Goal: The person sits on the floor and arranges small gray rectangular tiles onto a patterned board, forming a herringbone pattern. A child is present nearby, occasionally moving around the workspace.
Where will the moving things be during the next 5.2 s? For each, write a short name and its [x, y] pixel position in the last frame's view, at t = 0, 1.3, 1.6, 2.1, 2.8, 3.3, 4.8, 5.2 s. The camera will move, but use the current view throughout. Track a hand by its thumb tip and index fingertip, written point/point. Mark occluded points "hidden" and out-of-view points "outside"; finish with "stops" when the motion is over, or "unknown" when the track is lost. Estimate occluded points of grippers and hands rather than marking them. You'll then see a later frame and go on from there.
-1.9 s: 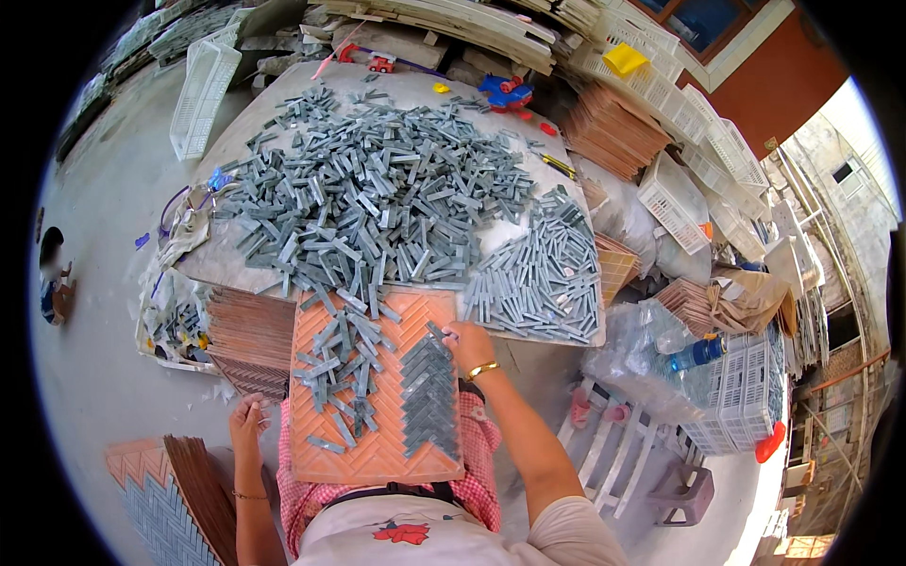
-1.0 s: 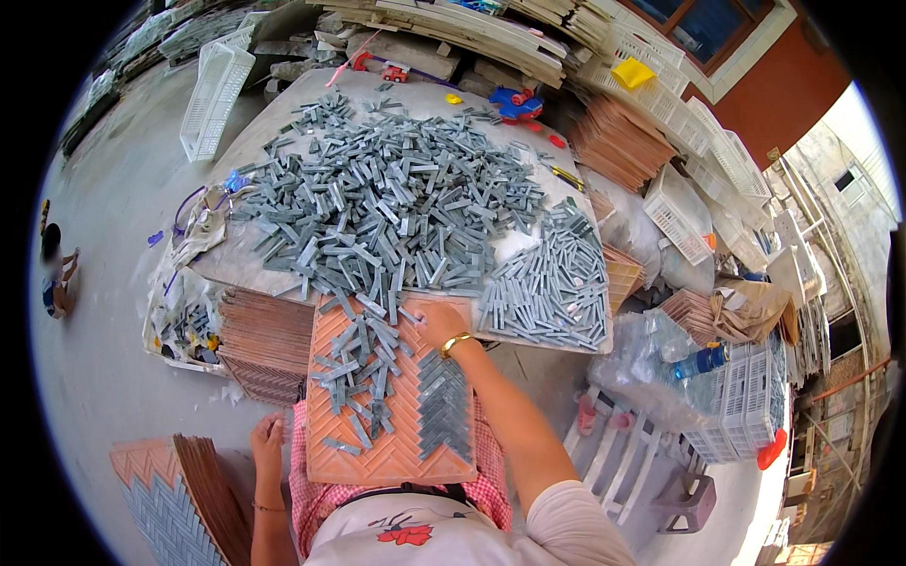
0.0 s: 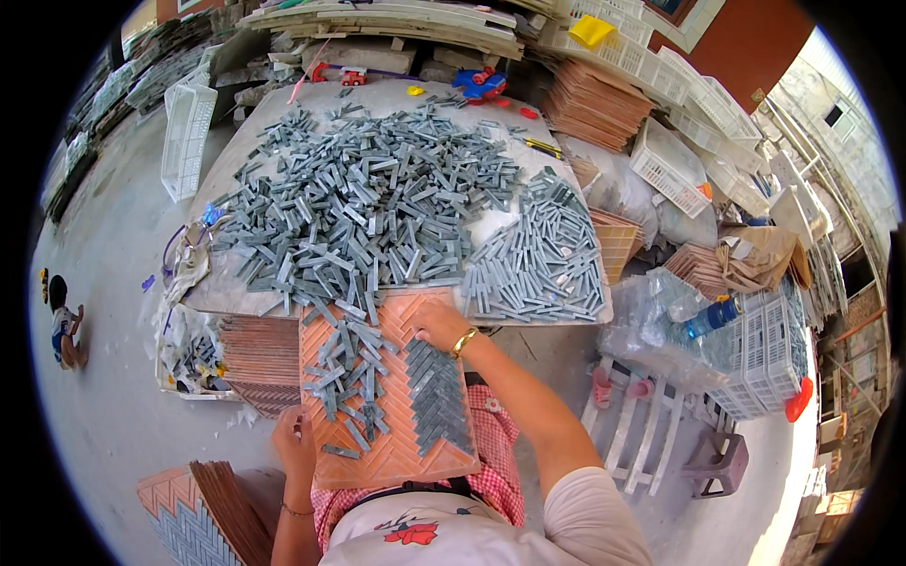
left hand: [307, 415]/[308, 410] [410, 349]/[414, 333] [394, 369]/[395, 360] [364, 403]/[368, 396] [409, 404]/[410, 399] [407, 374]/[407, 369] [390, 391]/[391, 384] [370, 412]/[370, 408]
right hand: [418, 338]/[413, 329] [440, 331]/[438, 324] [441, 325]/[433, 321] [432, 314]/[433, 310] [419, 288]/[432, 278] [417, 297]/[418, 273] [384, 331]/[382, 315] [441, 306]/[439, 304]

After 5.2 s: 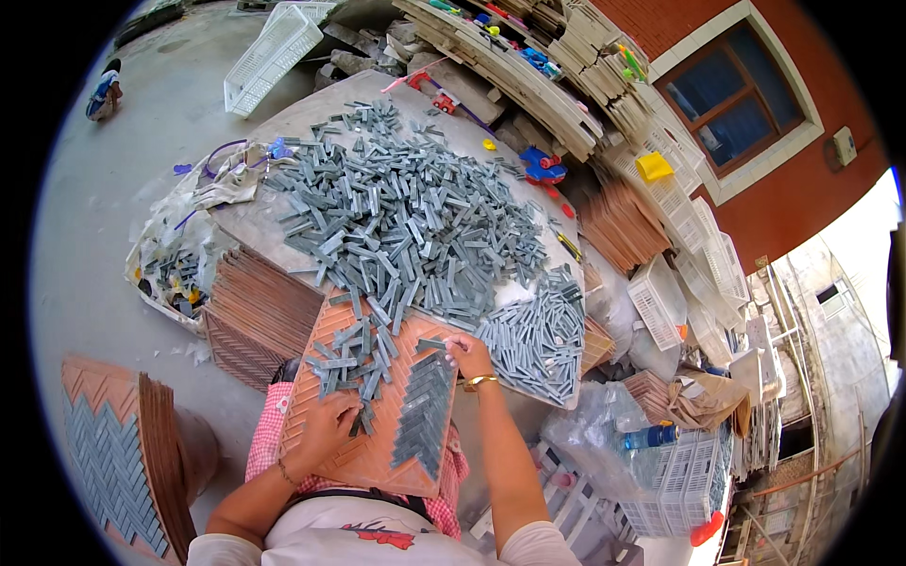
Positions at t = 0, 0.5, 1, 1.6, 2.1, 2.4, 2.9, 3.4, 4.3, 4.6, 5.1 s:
small gray tile: hidden hidden hidden hidden hidden hidden [344, 425] [355, 447] [360, 440] stops
small gray tile: hidden hidden hidden hidden hidden [388, 382] [373, 456] stops
small gray tile: hidden hidden hidden hidden hidden hidden [360, 417] [360, 417] [364, 420] [376, 437] [374, 441]
left hand: [356, 410]/[358, 405] [341, 409]/[343, 404] [334, 413]/[337, 411] [339, 420]/[341, 417] [319, 406]/[321, 402] [356, 436]/[349, 416] [344, 441]/[338, 422] [343, 465]/[344, 448] [345, 457]/[348, 441] [342, 464]/[341, 452] [344, 459]/[343, 448]
right hand: [445, 343]/[443, 340] [433, 343]/[441, 341] [406, 361]/[417, 357] [381, 385]/[409, 356] [375, 378]/[384, 360] [385, 391]/[391, 373] [382, 471]/[381, 452] [374, 462]/[373, 443] [365, 431]/[373, 417] [380, 452]/[386, 436] [380, 453]/[381, 437]

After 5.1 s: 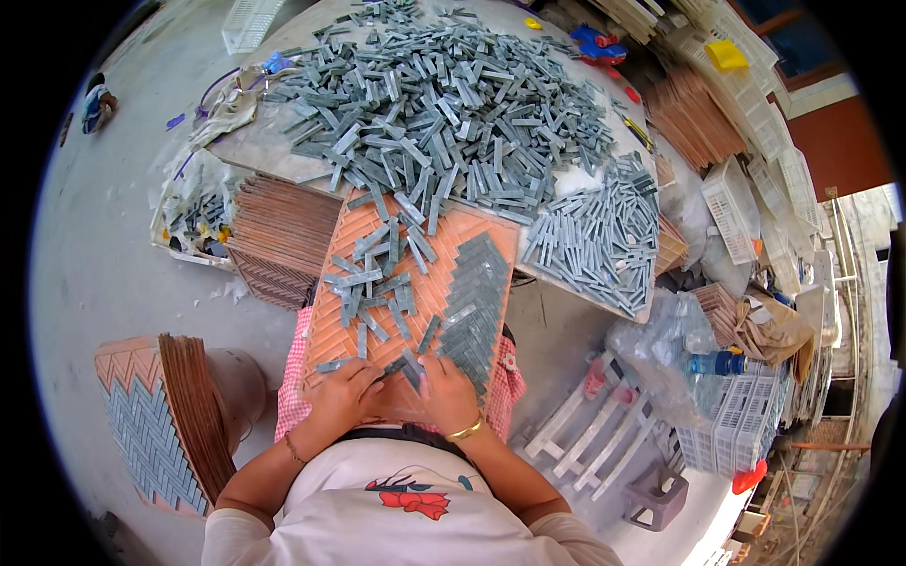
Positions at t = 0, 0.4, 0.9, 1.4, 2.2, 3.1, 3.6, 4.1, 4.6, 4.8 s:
small gray tile: [361, 340] [362, 331] [382, 338] [403, 344] [396, 346] [394, 354] [381, 362] [391, 357] hidden hidden
small gray tile: hidden [398, 318] [398, 318] [398, 318] [398, 318] [398, 318] [398, 318] [398, 318] [429, 317] [437, 336]
left hand: [379, 387]/[378, 375] [380, 363]/[381, 352] [388, 354]/[390, 331] [401, 357]/[399, 338] [378, 353]/[378, 343] [379, 380]/[379, 358] [362, 380]/[362, 360] [369, 373]/[373, 359] [390, 366]/[380, 352] [388, 368]/[380, 354]
right hand: [422, 377]/[422, 358] [422, 371]/[421, 357] [420, 363]/[411, 348] [422, 341]/[436, 313] [419, 358]/[427, 343] [415, 359]/[418, 338] [399, 351]/[397, 344] [406, 334]/[413, 317] [432, 336]/[438, 318] [441, 354]/[446, 336]

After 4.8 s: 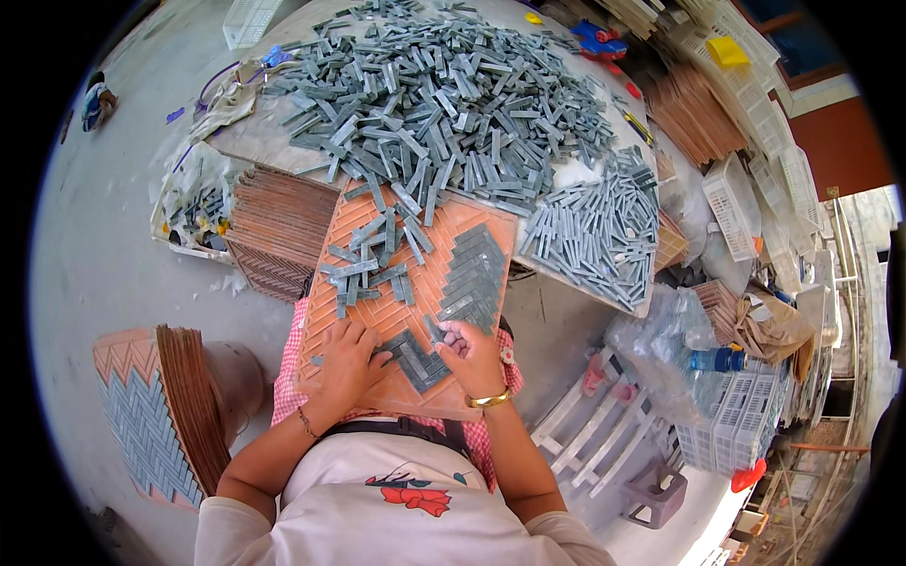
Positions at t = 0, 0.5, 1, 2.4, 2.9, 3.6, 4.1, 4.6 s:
small gray tile: [432, 328] [417, 332] [412, 326] hidden hidden hidden hidden hidden
small gray tile: [406, 290] [406, 290] [406, 290] [406, 290] [406, 290] [416, 297] [418, 314] [417, 313]
left hand: [383, 361]/[376, 346] [376, 357]/[371, 346] [363, 370]/[358, 353] [374, 348]/[372, 336] [375, 343]/[379, 333] [409, 307]/[393, 295] [403, 308]/[402, 290] [400, 307]/[394, 293]
right hand: [437, 347]/[442, 329] [422, 345]/[426, 328] [425, 336]/[419, 314] [432, 348]/[434, 341] [433, 339]/[436, 334] [423, 316]/[430, 290] [424, 330]/[427, 311] [425, 325]/[412, 302]

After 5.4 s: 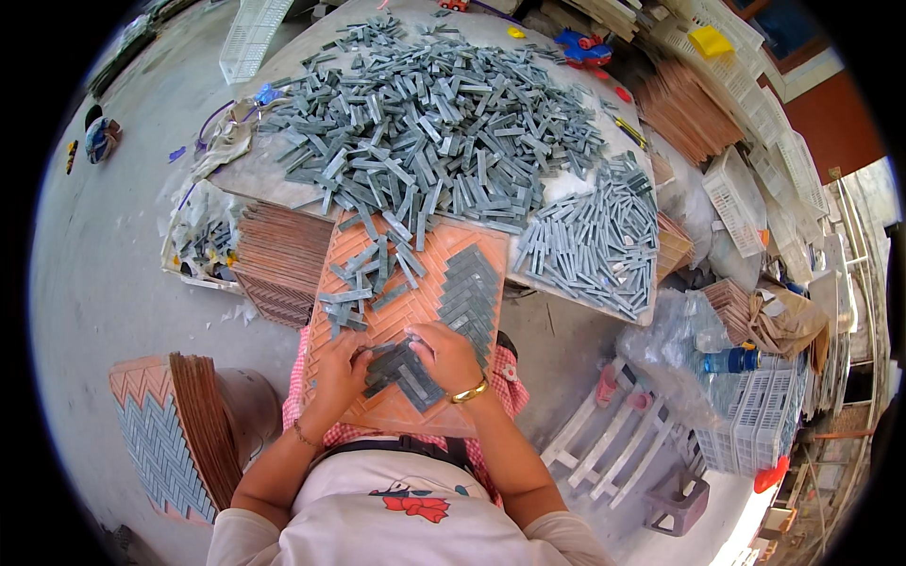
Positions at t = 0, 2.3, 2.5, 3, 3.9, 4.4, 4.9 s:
small gray tile: [406, 273] [406, 273] [406, 273] [406, 273] [420, 308] [416, 310] hidden
left hand: [367, 358]/[368, 345] [387, 353]/[382, 341] [387, 353]/[382, 341] [434, 402]/[444, 363] [365, 376]/[367, 352] [337, 375]/[339, 362] [380, 294]/[377, 274]
right hand: [415, 346]/[413, 330] [417, 321]/[417, 299] [418, 322]/[417, 304] [436, 302]/[433, 286] [433, 319]/[433, 306] [427, 314]/[415, 299] [418, 304]/[414, 292]

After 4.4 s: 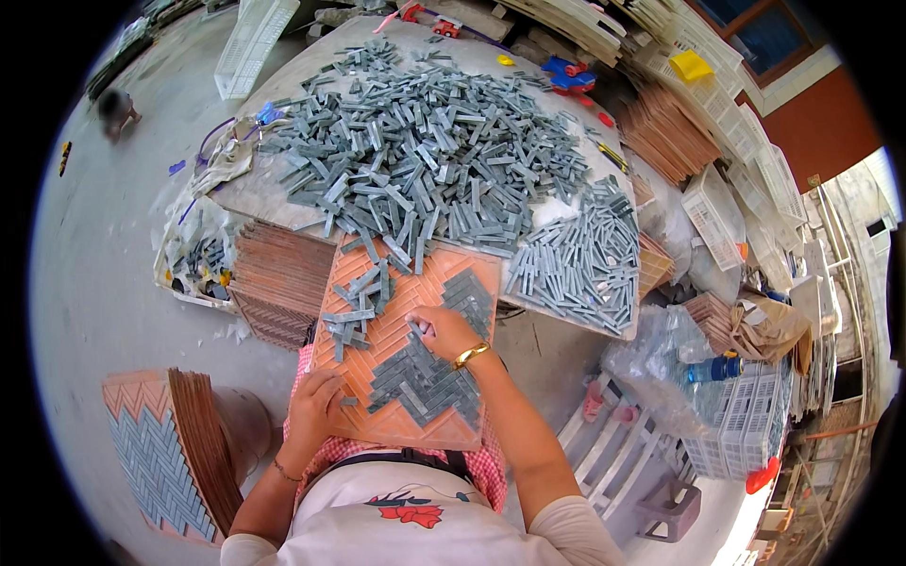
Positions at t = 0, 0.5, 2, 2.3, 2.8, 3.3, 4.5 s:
small gray tile: hidden hidden [352, 308] [344, 312] [367, 327] [367, 332] hidden
left hand: [338, 393]/[341, 380] [379, 315]/[377, 296] [359, 329]/[347, 319] [354, 323]/[342, 313] [369, 327]/[371, 321] [373, 340]/[370, 329] [418, 372]/[416, 332]
right hand: [423, 333]/[411, 320] [413, 325]/[410, 313] [471, 394]/[477, 379] [472, 395]/[480, 381] [473, 396]/[480, 382] [472, 396]/[479, 382] [439, 339]/[442, 333]

